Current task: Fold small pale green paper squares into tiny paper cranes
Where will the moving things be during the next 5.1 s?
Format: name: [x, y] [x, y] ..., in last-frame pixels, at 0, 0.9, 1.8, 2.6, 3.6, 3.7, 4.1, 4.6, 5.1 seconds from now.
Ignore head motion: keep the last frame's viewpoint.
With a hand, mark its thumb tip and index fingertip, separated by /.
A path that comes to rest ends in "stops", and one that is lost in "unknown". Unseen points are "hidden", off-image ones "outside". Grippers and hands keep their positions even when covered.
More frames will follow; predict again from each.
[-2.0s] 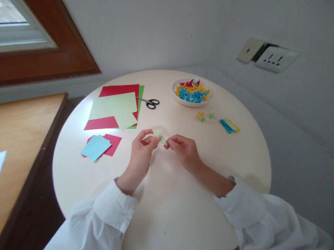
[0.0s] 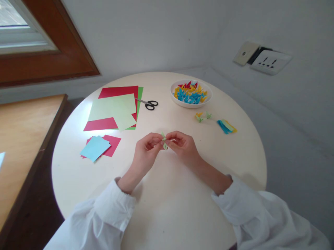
pale green paper crane: [164, 142] [166, 142] [164, 140] [163, 140] [161, 139] stops
left hand: [167, 142]/[165, 141] [168, 145]/[167, 143] [168, 142]/[161, 141] [167, 140]/[159, 140] [163, 138]/[155, 138] [165, 139]/[157, 137] [165, 138]/[162, 146] stops
right hand: [164, 141]/[166, 140] [169, 142]/[167, 141] [165, 141]/[167, 140] [164, 140]/[165, 140] [163, 140]/[163, 144] [163, 140]/[163, 144] [164, 139]/[163, 145] stops

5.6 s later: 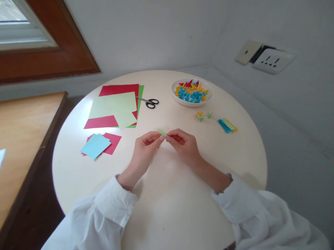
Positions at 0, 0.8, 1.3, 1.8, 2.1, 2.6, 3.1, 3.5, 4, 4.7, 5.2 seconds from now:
left hand: [168, 137]/[167, 137] [168, 138]/[167, 138] [167, 138]/[166, 134] [165, 137]/[165, 138] [166, 138]/[165, 138] [166, 137]/[160, 137] [166, 139]/[161, 140] [169, 139]/[162, 140] [166, 141]/[161, 142] [167, 144]/[162, 141] [165, 139]/[162, 138]

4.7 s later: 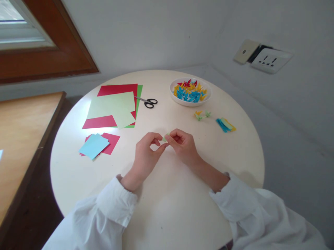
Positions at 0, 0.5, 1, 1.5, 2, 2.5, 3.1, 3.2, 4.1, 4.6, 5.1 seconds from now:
pale green paper crane: [165, 139] [161, 136] [160, 135] [161, 134] [161, 134] [161, 133] [162, 133] [162, 133] [162, 136] stops
left hand: [166, 144]/[162, 141] [164, 140]/[161, 138] [166, 139]/[163, 136] [165, 139]/[165, 136] [164, 138]/[164, 135] [164, 136]/[163, 134] [163, 137]/[161, 137] [163, 137]/[162, 137] [164, 140]/[162, 139] [166, 138]/[161, 139] [165, 139]/[164, 140]
right hand: [165, 136]/[170, 142] [164, 138]/[162, 137] [162, 140]/[160, 136] [163, 139]/[161, 136] [164, 137]/[160, 137] [164, 137]/[162, 136] [164, 137]/[163, 136] [164, 137]/[163, 136] [163, 139]/[165, 136] [163, 139]/[166, 139] [164, 141]/[167, 139]

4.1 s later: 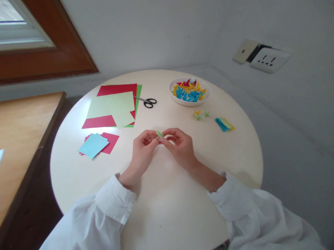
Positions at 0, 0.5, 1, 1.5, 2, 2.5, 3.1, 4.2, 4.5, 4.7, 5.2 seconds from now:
left hand: [162, 139]/[160, 138] [164, 137]/[159, 138] [163, 138]/[163, 139] [166, 139]/[166, 135] [165, 139]/[160, 136] [165, 138]/[159, 137] [167, 143]/[166, 141] [164, 140]/[162, 140] stops
right hand: [161, 138]/[163, 135] [161, 138]/[164, 138] [162, 139]/[165, 137] [164, 137]/[165, 135] [165, 139]/[161, 134] [166, 139]/[161, 136] [167, 140]/[166, 142] stops

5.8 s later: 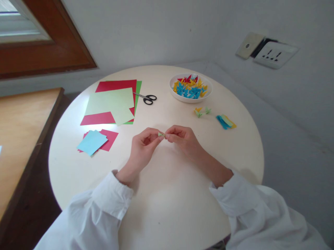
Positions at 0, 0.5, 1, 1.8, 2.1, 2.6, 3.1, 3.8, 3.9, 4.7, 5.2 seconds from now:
left hand: [164, 137]/[162, 138] [165, 135]/[163, 137] [164, 135]/[162, 138] [162, 134]/[159, 137] [163, 135]/[162, 138] [161, 132]/[161, 136] [160, 130]/[161, 129] [160, 134]/[163, 131] [159, 134]/[163, 131] [161, 135]/[162, 135] [160, 133]/[161, 135]
right hand: [166, 136]/[167, 139] [163, 135]/[164, 136] [167, 135]/[166, 139] [163, 138]/[165, 138] [161, 138]/[162, 141] [162, 136]/[162, 139] [163, 135]/[163, 137] [162, 132]/[161, 137] stops

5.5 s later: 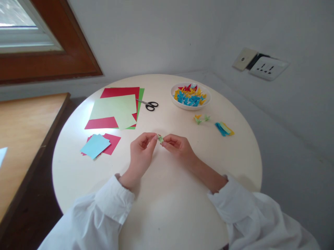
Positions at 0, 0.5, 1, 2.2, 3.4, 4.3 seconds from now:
pale green paper crane: [160, 139] [159, 139] [158, 139] [158, 135] [196, 122] [195, 122]
left hand: [158, 137]/[159, 137] [155, 135]/[155, 137] [155, 136]/[155, 138] [153, 135]/[152, 132] [151, 140]/[152, 135] [132, 128]/[128, 117]
right hand: [161, 143]/[161, 145] [163, 145]/[163, 147] [162, 145]/[163, 147] [165, 137]/[167, 140] [199, 123]/[199, 127] [212, 115]/[207, 120]

